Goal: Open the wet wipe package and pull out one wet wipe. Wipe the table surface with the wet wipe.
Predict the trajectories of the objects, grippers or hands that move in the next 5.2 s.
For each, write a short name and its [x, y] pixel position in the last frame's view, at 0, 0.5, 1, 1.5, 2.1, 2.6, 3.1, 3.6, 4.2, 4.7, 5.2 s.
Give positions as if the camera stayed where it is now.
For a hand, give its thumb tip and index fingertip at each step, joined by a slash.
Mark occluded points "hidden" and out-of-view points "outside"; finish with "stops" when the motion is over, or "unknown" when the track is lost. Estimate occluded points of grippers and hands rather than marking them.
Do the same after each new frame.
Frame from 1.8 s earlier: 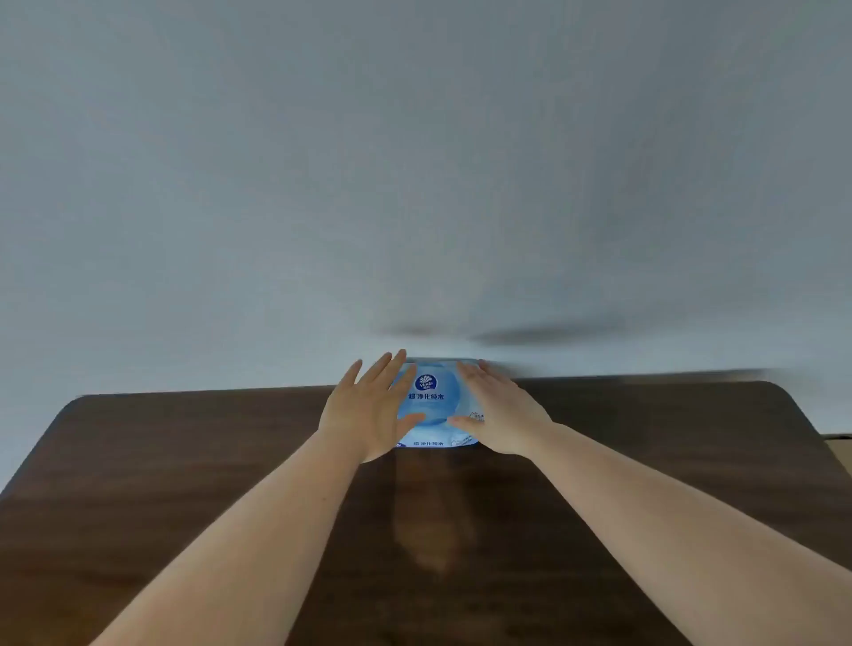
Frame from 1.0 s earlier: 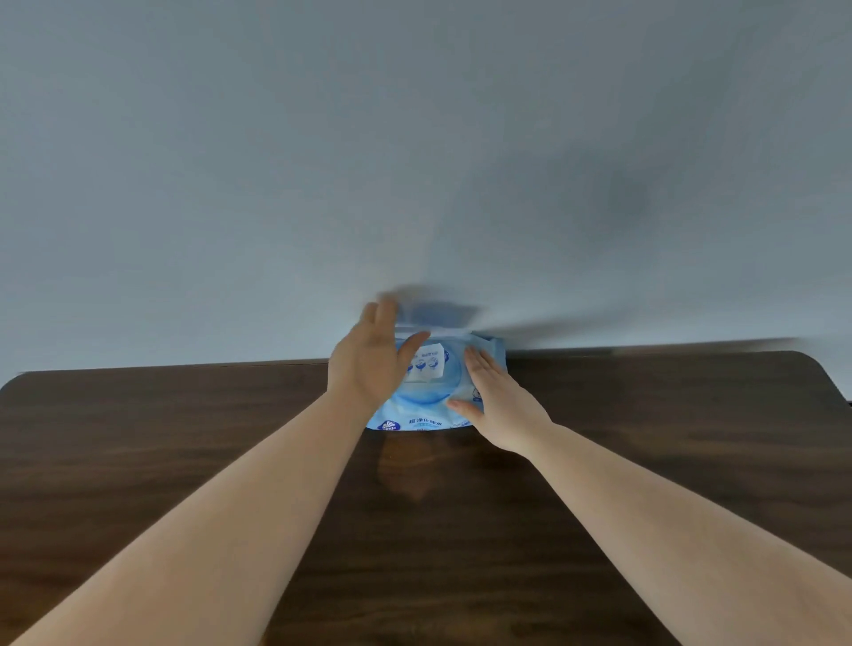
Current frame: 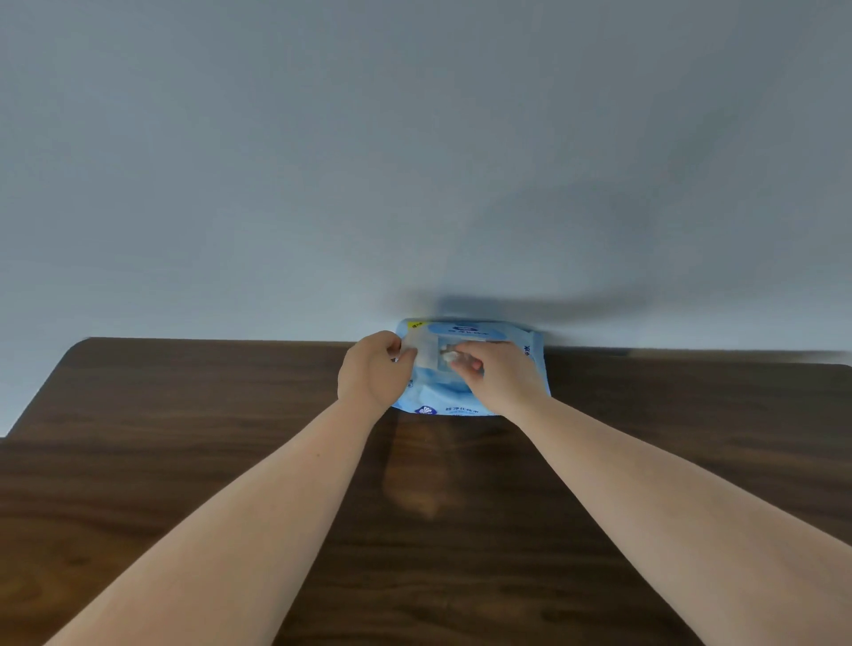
white wet wipe: [450, 357] [458, 351] [474, 352] [397, 379] [330, 477] [234, 472] [70, 453] [154, 462] [520, 491] [844, 515] [839, 515]
left hand: [406, 345]/[397, 359] [399, 342]/[393, 357] [445, 345]/[434, 322] [366, 360]/[349, 348] [232, 494]/[200, 444] [106, 566]/[32, 528] [106, 564]/[31, 525] [112, 565]/[38, 526] [389, 541]/[356, 475] [716, 562]/[658, 468] [712, 558]/[652, 464]
right hand: [450, 356]/[454, 345] [472, 341]/[471, 345] [498, 317]/[502, 320] [416, 348]/[416, 351] [278, 482]/[289, 453] [188, 497]/[202, 443] [6, 494]/[26, 442] [101, 496]/[115, 443] [474, 495]/[486, 442] [794, 496]/[806, 457] [785, 497]/[805, 460]

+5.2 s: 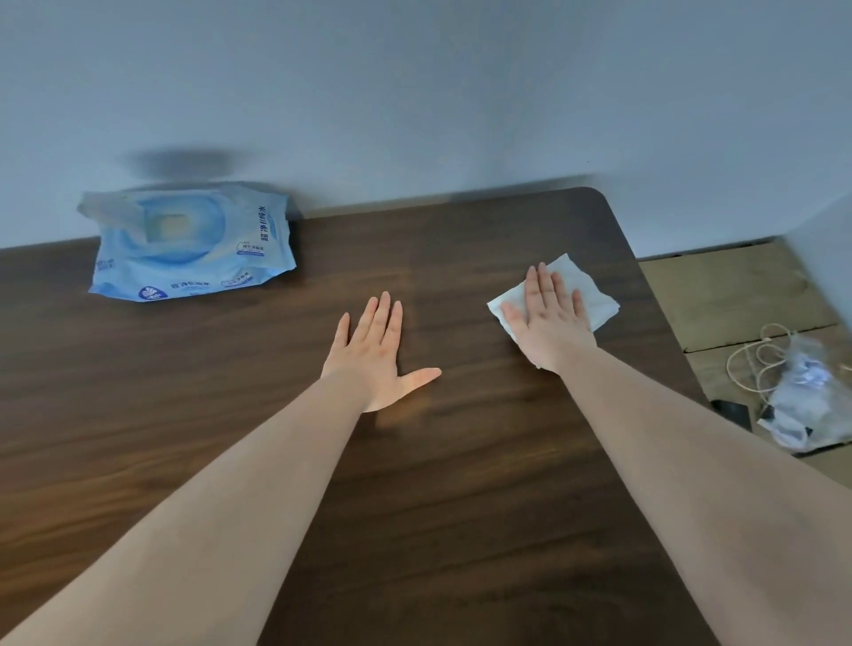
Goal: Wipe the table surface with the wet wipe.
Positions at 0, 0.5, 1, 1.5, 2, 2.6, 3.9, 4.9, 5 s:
white wet wipe: [552, 308] [225, 350] outside outside [25, 363] [503, 317] [121, 448] outside outside
left hand: [437, 364]/[399, 298] [72, 465]/outside outside outside outside [321, 402]/[290, 336] outside outside outside
right hand: [511, 303]/[534, 269] [168, 375]/[184, 322] outside outside outside [463, 315]/[482, 278] [56, 488]/[78, 418] outside outside

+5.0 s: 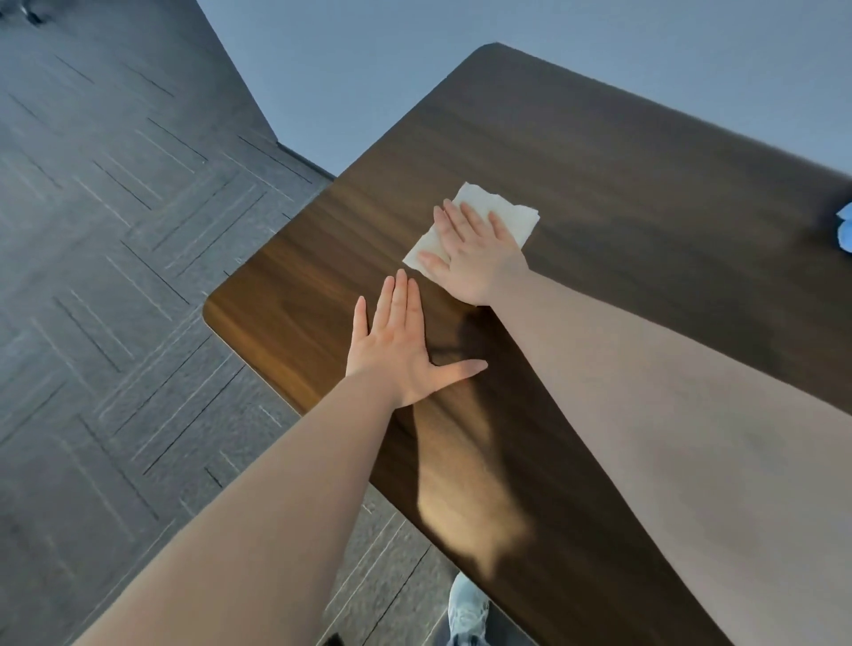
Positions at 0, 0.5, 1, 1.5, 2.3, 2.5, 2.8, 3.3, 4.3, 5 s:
white wet wipe: [471, 236] outside outside outside [611, 312] [522, 268] [448, 238] [564, 311] outside outside
left hand: [486, 357]/[416, 275] [689, 425]/[640, 330] outside outside [491, 385]/[429, 291] [483, 379]/[423, 288] [483, 378]/[427, 282] [504, 401]/[453, 303] outside outside/[733, 488]
right hand: [425, 248]/[439, 206] [838, 408]/outside outside outside [559, 314]/[584, 269] [474, 277]/[494, 234] [402, 247]/[419, 209] [513, 320]/[535, 271] outside outside

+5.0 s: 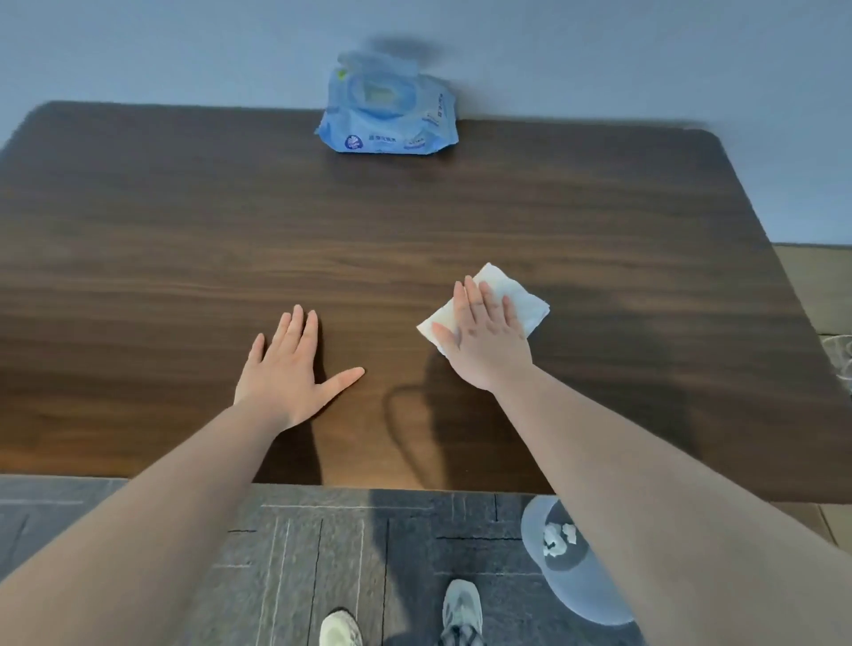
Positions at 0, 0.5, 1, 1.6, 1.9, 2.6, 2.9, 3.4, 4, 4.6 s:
white wet wipe: [483, 314] [149, 318] [50, 326] [456, 327] [677, 377] [698, 392] [460, 351] [53, 383] [62, 409] [477, 415]
left hand: [359, 366]/[309, 305] [64, 420]/outside [64, 415]/outside [285, 380]/[248, 325] [503, 391]/[471, 322] [527, 398]/[496, 325] [327, 404]/[292, 330] outside [9, 496]/outside [361, 445]/[335, 347]
right hand: [440, 322]/[462, 282] [95, 345]/[115, 299] outside/[10, 310] [412, 332]/[433, 293] [630, 366]/[657, 335] [648, 379]/[680, 349] [414, 358]/[441, 315] outside/[15, 361] outside/[24, 388] [427, 423]/[452, 370]

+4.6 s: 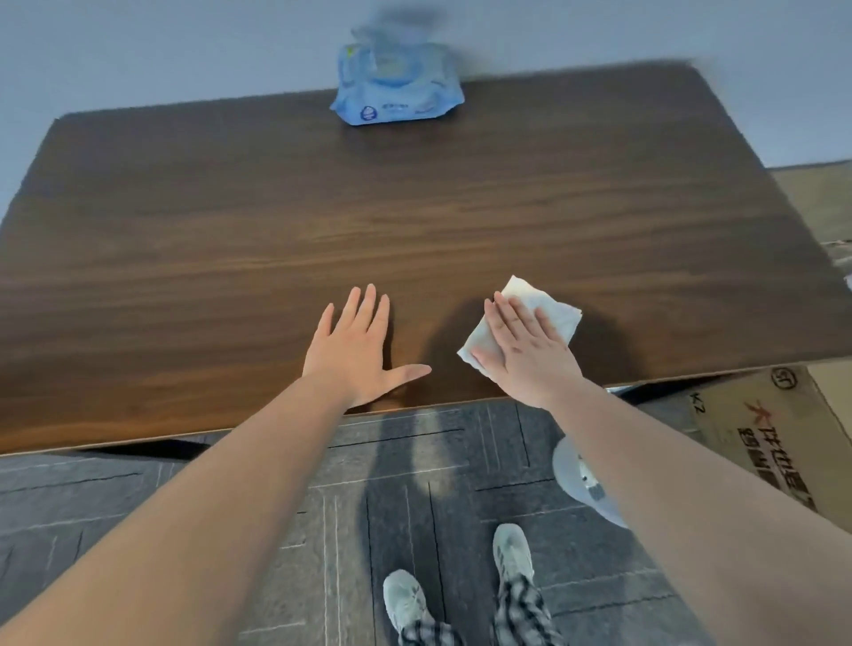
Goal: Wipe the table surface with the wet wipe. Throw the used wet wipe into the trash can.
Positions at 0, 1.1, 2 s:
white wet wipe: [520, 330] outside [682, 448]
left hand: [431, 362]/[387, 290] [819, 336]/[775, 269] [818, 332]/[782, 265]
right hand: [479, 343]/[490, 298] outside [703, 455]/[691, 462]

